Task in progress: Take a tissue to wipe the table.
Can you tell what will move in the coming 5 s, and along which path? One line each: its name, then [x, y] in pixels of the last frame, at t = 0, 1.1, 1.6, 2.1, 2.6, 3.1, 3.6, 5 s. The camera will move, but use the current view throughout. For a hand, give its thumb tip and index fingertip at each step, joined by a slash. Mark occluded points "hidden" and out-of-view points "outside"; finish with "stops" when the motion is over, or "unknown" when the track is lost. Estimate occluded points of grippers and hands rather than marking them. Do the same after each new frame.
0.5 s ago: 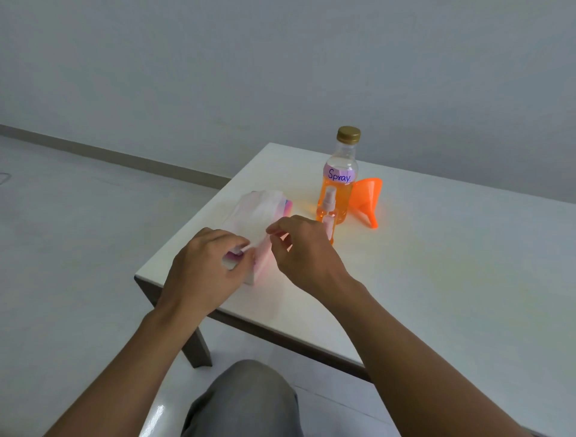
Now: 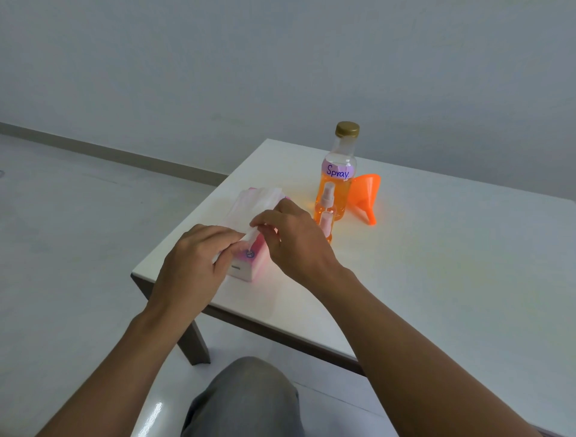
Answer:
white tissue sheet: [254, 211] [455, 325] outside [534, 283] [445, 254] [572, 292] [424, 245] [516, 274]
left hand: [239, 252]/[234, 237] [460, 273]/[457, 272] [468, 285]/[458, 261] [415, 279]/[394, 250] [406, 280]/[391, 249] [406, 278]/[392, 249] [404, 279]/[391, 249] [401, 279]/[389, 251]
right hand: [267, 227]/[255, 219] [468, 301]/[452, 306] outside [548, 295]/[529, 280] [419, 268]/[414, 243] outside/[570, 289] [445, 282]/[417, 245] [515, 318]/[508, 277]

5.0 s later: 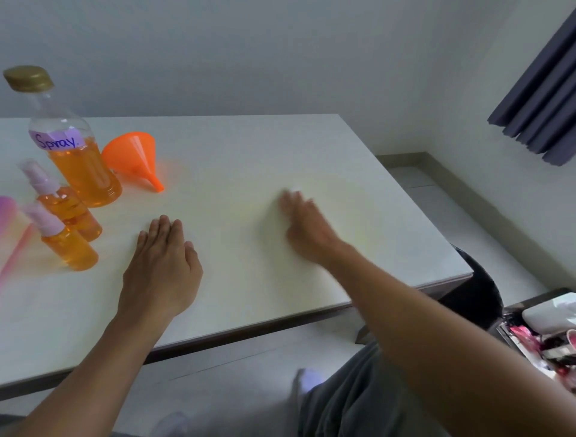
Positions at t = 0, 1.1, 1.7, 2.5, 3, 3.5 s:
white tissue sheet: [292, 190] [220, 220] hidden hidden hidden [465, 258]
left hand: [186, 239]/[172, 214] [187, 237]/[172, 210] [187, 236]/[171, 208] [187, 237]/[172, 211] [197, 243]/[190, 214] [291, 249]/[295, 225]
right hand: [300, 227]/[290, 195] [234, 236]/[227, 208] [285, 192]/[287, 177] [336, 199]/[334, 177] [345, 233]/[319, 194] [477, 258]/[469, 243]

